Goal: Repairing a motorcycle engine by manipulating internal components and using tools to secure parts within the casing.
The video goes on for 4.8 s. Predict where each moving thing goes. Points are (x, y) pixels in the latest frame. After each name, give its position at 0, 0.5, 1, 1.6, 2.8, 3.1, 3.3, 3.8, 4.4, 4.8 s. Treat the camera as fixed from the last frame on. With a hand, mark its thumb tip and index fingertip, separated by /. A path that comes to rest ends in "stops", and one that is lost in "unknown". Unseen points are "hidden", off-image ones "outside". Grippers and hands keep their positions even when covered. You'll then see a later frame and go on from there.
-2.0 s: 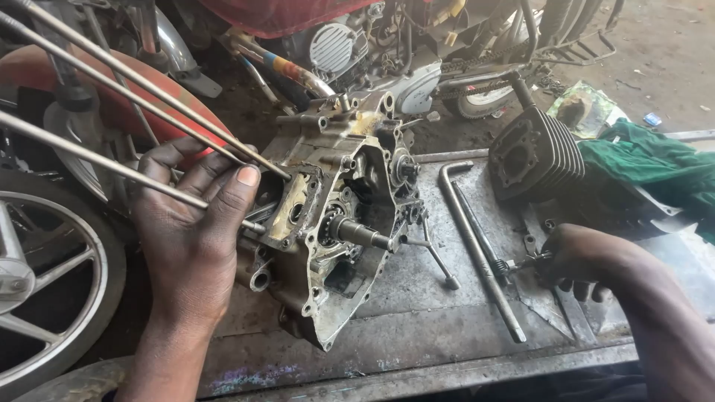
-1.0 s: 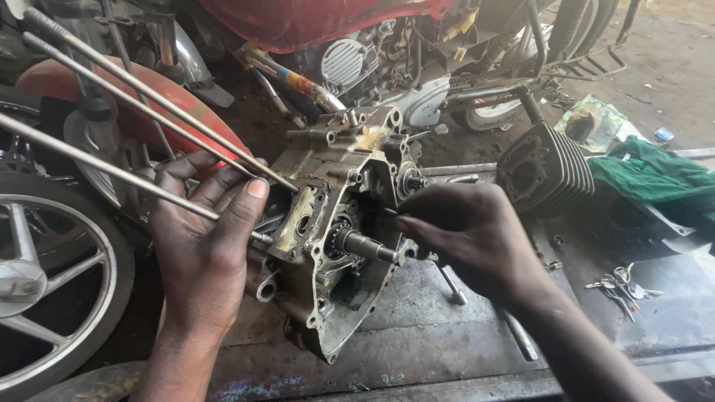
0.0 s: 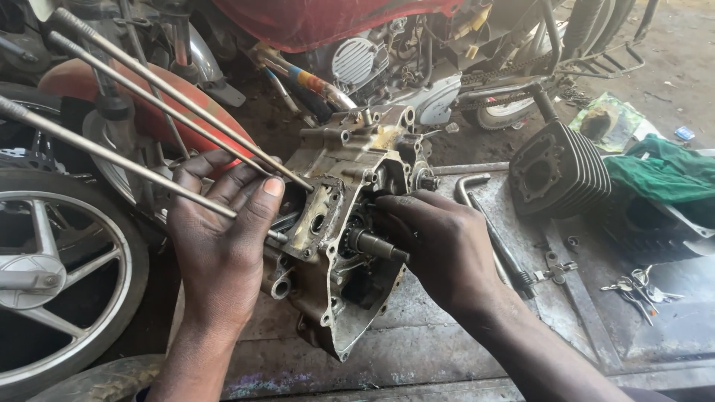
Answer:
right hand: (373, 226)/(375, 204) (381, 231)/(376, 202) (382, 228)/(378, 204) (368, 243)/(374, 206) (364, 245)/(373, 215) (362, 246)/(371, 212) (362, 244)/(373, 220) (374, 234)/(379, 214) (385, 224)/(382, 208) (384, 225)/(386, 208)

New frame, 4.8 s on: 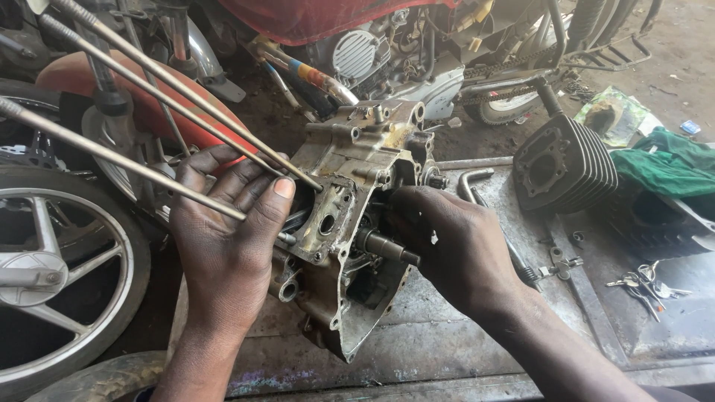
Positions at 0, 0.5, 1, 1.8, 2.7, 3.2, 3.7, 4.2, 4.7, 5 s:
right hand: (389, 222)/(391, 205) (377, 235)/(391, 216) (386, 229)/(389, 205) (388, 225)/(402, 229) (382, 237)/(397, 222) (388, 226)/(414, 234) (380, 232)/(394, 214) (388, 227)/(394, 210) (376, 231)/(392, 215) (369, 235)/(394, 207)

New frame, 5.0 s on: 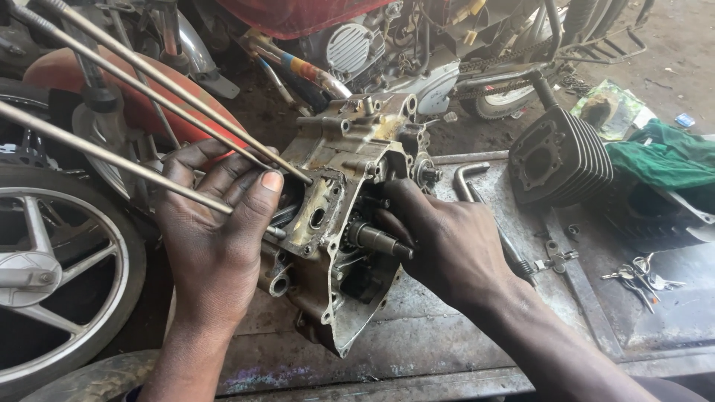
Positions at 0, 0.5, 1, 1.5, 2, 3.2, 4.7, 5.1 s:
three-way socket wrench: hidden hidden hidden hidden hidden hidden (505, 168) (460, 204)
right hand: (364, 230)/(389, 202) (366, 227)/(394, 214) (369, 233)/(399, 216) (380, 214)/(401, 220) (362, 236)/(389, 210) (359, 235)/(396, 210) (503, 180)/(490, 149) (462, 210)/(438, 201)

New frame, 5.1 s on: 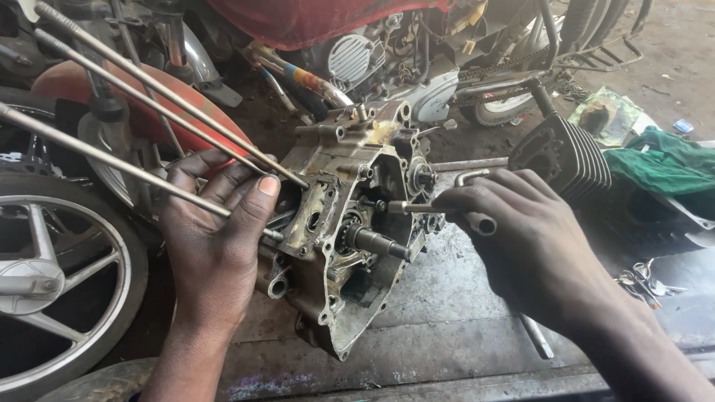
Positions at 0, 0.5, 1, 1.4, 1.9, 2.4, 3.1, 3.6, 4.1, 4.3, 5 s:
three-way socket wrench: (458, 209) (451, 213) (452, 222) (449, 216) (450, 216) (451, 218) (446, 214) (450, 222) stops
right hand: (460, 215)/(436, 206) (455, 213)/(422, 212) (431, 228)/(423, 211) (435, 212)/(444, 245) (461, 208)/(421, 212) (440, 212)/(445, 238) (456, 210)/(419, 210) (438, 202)/(445, 259) (441, 220)/(431, 232) (430, 225)/(424, 227) (436, 233)/(432, 227)

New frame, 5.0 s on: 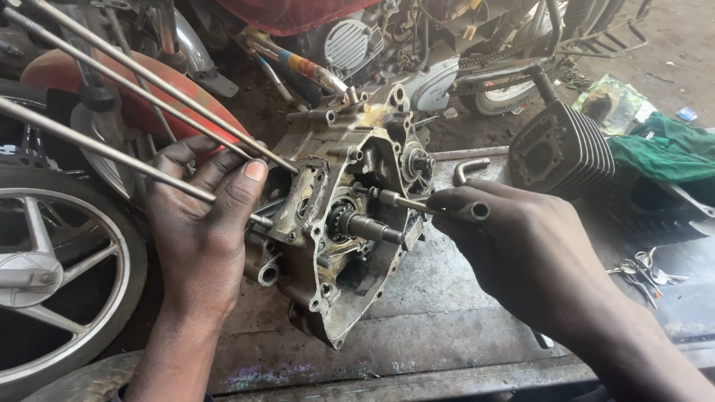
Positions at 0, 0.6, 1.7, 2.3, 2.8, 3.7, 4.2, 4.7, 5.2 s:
engine crankcase with long studs: (338, 207) (341, 208) (342, 208) (342, 208) (337, 207) (339, 208) (353, 213) stops
three-way socket wrench: (450, 214) (447, 208) (447, 208) (464, 208) (441, 212) (446, 209) (469, 211) (455, 220) (455, 211)
small steel bolt: (368, 191) (367, 192) (368, 193) (372, 194) (366, 191) (365, 192) (379, 200) stops
left hand: (255, 169)/(217, 147) (260, 173)/(219, 148) (261, 174)/(220, 148) (261, 174)/(221, 148) (253, 169)/(217, 147) (257, 172)/(215, 149) (278, 181)/(236, 147) (274, 177)/(233, 147) (271, 177)/(231, 148)
right hand: (438, 222)/(433, 216) (434, 217)/(417, 202) (462, 210)/(420, 204) (451, 192)/(450, 233) (447, 218)/(421, 214) (428, 222)/(421, 197) (453, 195)/(456, 224) (440, 218)/(439, 235) (444, 210)/(436, 217)

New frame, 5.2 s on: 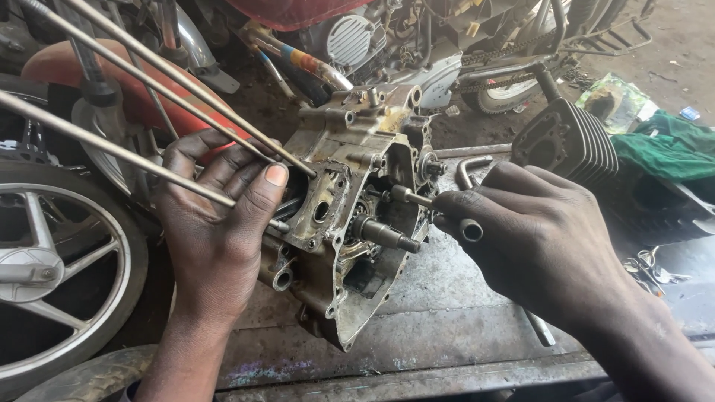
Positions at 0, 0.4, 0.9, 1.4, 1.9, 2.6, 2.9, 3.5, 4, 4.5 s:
engine crankcase with long studs: (353, 208) (352, 207) (348, 205) (349, 207) (346, 205) (346, 205) (347, 206) (338, 201) stops
three-way socket wrench: (460, 209) (456, 212) (455, 207) (461, 211) (454, 218) (451, 212) (457, 211) (441, 207) (444, 213) (449, 213)
small steel bolt: (380, 195) (378, 193) (372, 191) (374, 192) (374, 190) (372, 191) (375, 192) (364, 186) stops
left hand: (275, 173)/(234, 143) (273, 172)/(233, 144) (269, 170)/(230, 142) (270, 172)/(230, 143) (266, 168)/(227, 142) (268, 170)/(226, 144) (268, 171)/(228, 143) (254, 163)/(216, 140) (260, 165)/(220, 141) (259, 166)/(218, 141)
right hand: (448, 207)/(441, 215) (467, 194)/(429, 213) (433, 217)/(431, 205) (447, 194)/(454, 250) (444, 228)/(429, 208) (442, 193)/(441, 258) (446, 206)/(434, 210) (452, 210)/(411, 206) (432, 216)/(419, 206) (437, 220)/(427, 209)

